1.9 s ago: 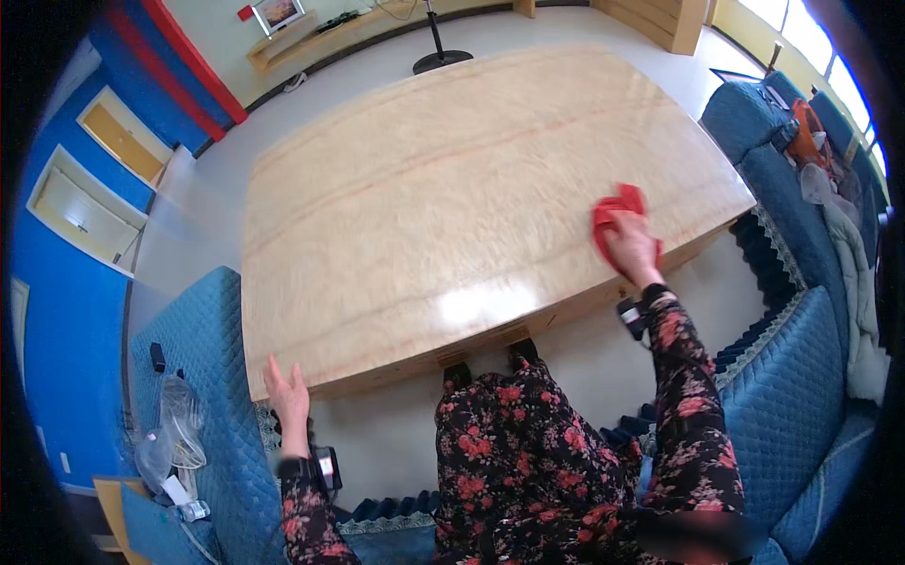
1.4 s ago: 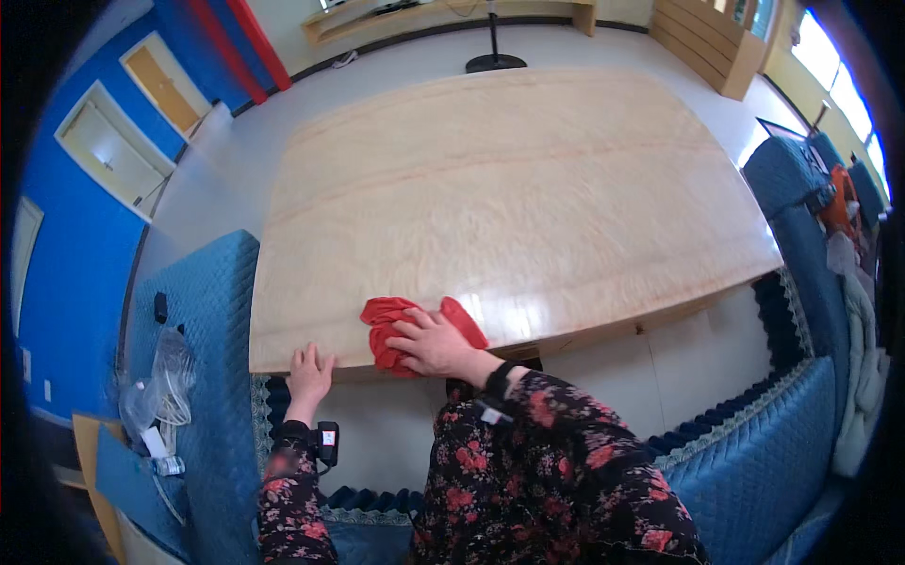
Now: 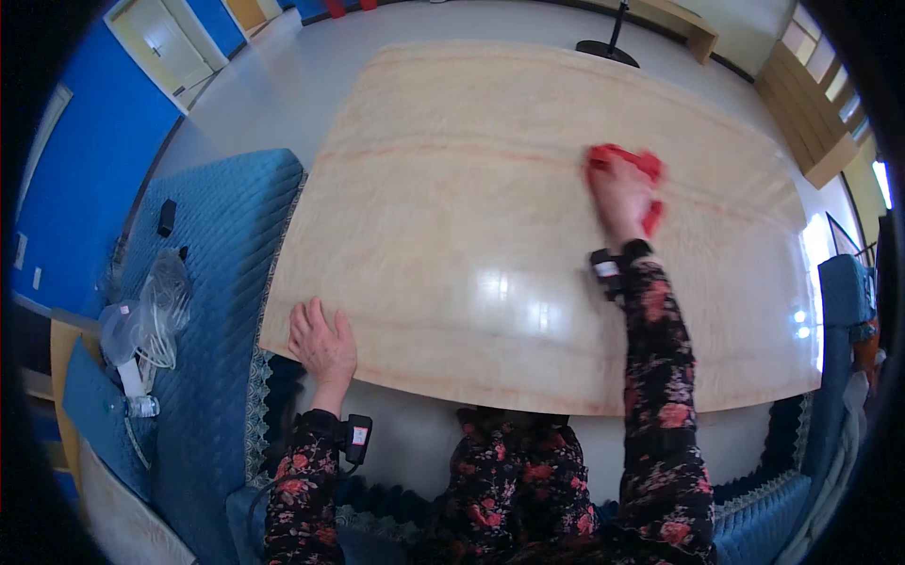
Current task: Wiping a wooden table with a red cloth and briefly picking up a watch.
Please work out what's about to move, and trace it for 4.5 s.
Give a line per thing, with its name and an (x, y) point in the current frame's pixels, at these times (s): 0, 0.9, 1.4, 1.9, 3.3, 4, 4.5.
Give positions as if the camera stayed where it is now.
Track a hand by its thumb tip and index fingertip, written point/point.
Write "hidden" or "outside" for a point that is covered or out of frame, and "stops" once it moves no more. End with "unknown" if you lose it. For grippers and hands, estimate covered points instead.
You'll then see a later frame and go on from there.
red cloth: (626, 182) (409, 318) (666, 273) (608, 347) (415, 327) (452, 120) (324, 326)
left hand: (338, 317)/(314, 301) (337, 305)/(317, 288) (331, 309)/(313, 295) (338, 342)/(315, 322) (339, 363)/(303, 332) (340, 383)/(306, 351) (282, 381)/(287, 374)
right hand: (600, 169)/(605, 169) (394, 346)/(383, 320) (640, 261)/(653, 249) (591, 370)/(587, 340) (396, 368)/(389, 329) (420, 132)/(439, 108) (307, 357)/(293, 339)

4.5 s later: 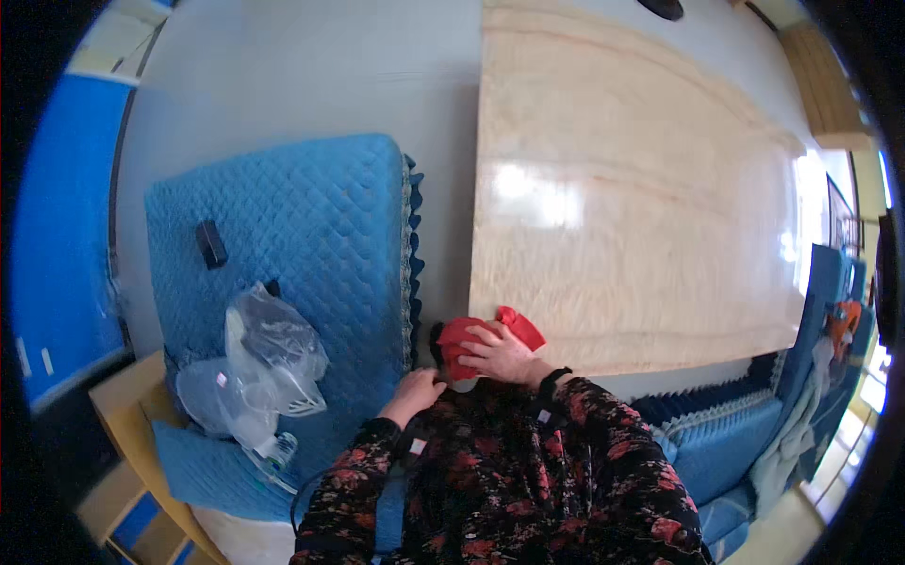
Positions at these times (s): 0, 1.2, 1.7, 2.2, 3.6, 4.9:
red cloth: (485, 340) (666, 320) (584, 219) (673, 162) (591, 337) (594, 297)
left hand: (444, 387)/(436, 376) (527, 77)/(533, 52) unknown
right hand: (479, 371)/(460, 359) (663, 296)/(681, 311) (570, 234)/(572, 216) (656, 152)/(668, 144) (598, 312)/(613, 326) (582, 285)/(604, 285)

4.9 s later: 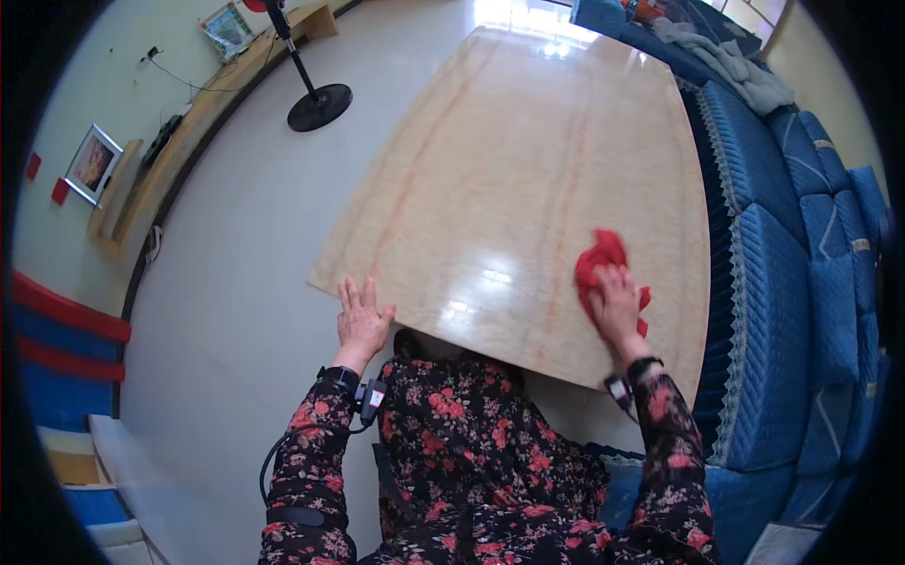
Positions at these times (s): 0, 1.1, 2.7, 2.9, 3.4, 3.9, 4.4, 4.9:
red cloth: (608, 282) (463, 301) (540, 220) (464, 231) (542, 222) (489, 254) (399, 198) (457, 203)
left hand: (392, 309)/(366, 278) (372, 309)/(349, 281) (393, 313)/(369, 282) (397, 313)/(372, 285) (398, 317)/(372, 287) (349, 306)/(331, 287) (351, 290)/(315, 279) (351, 391)/(334, 375)
right hand: (593, 293)/(598, 270) (440, 321)/(436, 304) (506, 220)/(522, 197) (430, 247)/(438, 216) (514, 225)/(518, 199) (474, 271)/(463, 250) (369, 215)/(370, 194) (436, 215)/(426, 195)

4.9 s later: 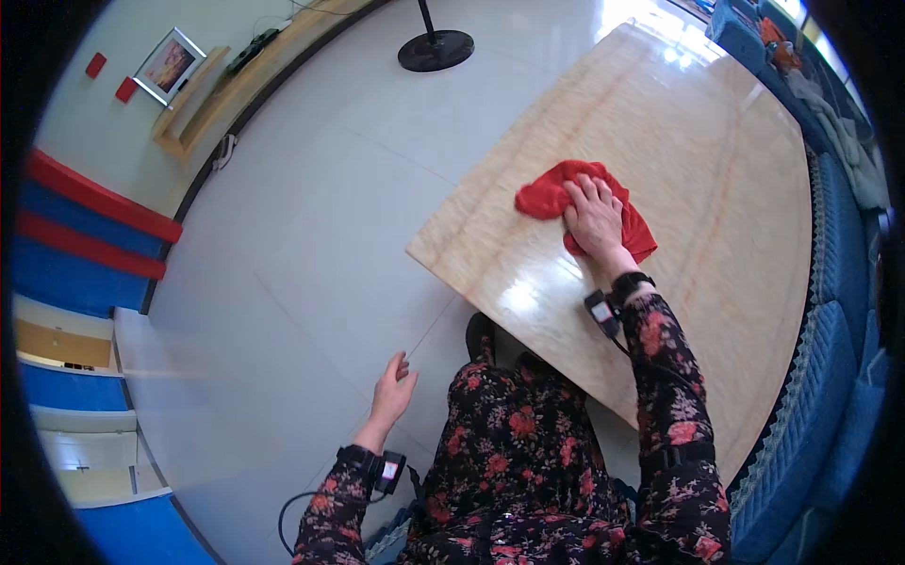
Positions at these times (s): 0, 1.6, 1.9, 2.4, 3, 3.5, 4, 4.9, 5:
red cloth: (588, 208) (660, 330) (631, 301) (629, 325) (628, 309) (649, 356) (668, 360) (629, 341) (666, 339)
right hand: (562, 213)/(557, 187) (633, 330)/(646, 306) (600, 298)/(613, 274) (597, 339)/(606, 312) (594, 317)/(603, 290) (619, 365)/(628, 340) (651, 375)/(656, 353) (620, 366)/(615, 340) (655, 356)/(657, 329)

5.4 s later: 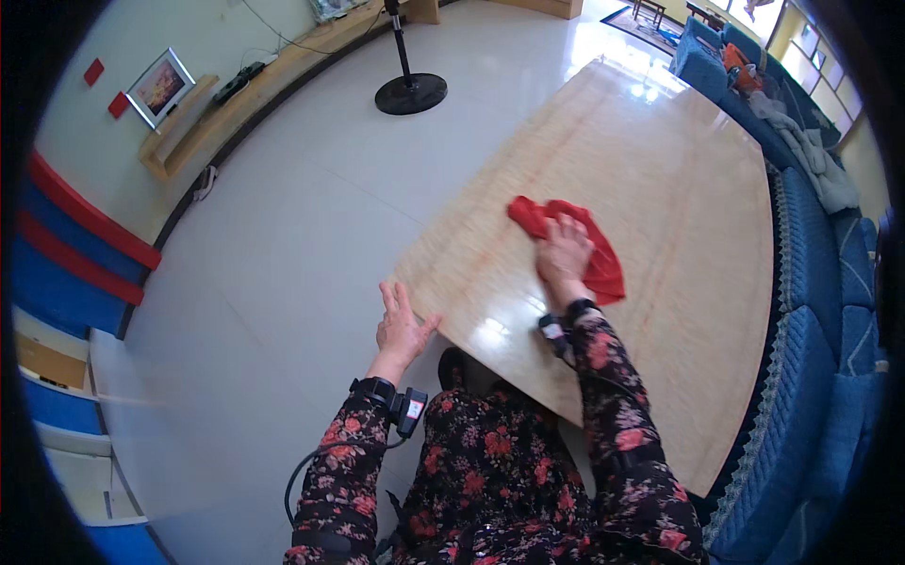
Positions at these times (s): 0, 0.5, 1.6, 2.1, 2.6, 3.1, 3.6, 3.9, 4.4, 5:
red cloth: (571, 247) (550, 292) (707, 343) (634, 368) (553, 371) (656, 275) (557, 330) (627, 303) (627, 290) (644, 403)
left hand: (438, 319)/(396, 282) (427, 332)/(396, 286) (467, 306)/(431, 268) unknown
right hand: (546, 241)/(550, 221) (540, 310)/(530, 291) (694, 319)/(702, 312) (620, 382)/(619, 367) (539, 404)/(531, 383) (635, 265)/(645, 248) (545, 362)/(537, 336) (608, 291)/(626, 278) (604, 271)/(624, 264) (637, 384)/(653, 392)

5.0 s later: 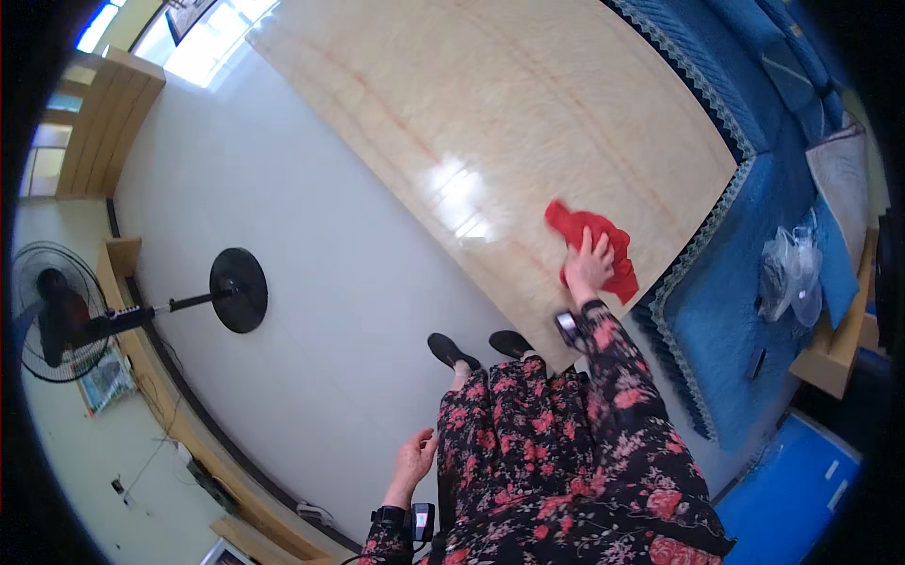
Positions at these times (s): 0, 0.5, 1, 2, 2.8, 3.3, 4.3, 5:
red cloth: (595, 250) (606, 289) (632, 228) (533, 220) (518, 317) (674, 291) (529, 162) (569, 324)
left hand: (436, 439)/(431, 431) (405, 418)/(398, 405) (413, 402)/(406, 388) (365, 203)/(367, 170) (369, 202)/(376, 144) (359, 216)/(353, 153) (345, 231)/(342, 166) (377, 232)/(383, 168)
right hand: (574, 248)/(589, 232) (587, 300)/(598, 269) (607, 205)/(628, 199) (497, 210)/(517, 203) (474, 320)/(498, 297) (668, 267)/(685, 269) (483, 188)/(487, 160) (534, 306)/(558, 298)

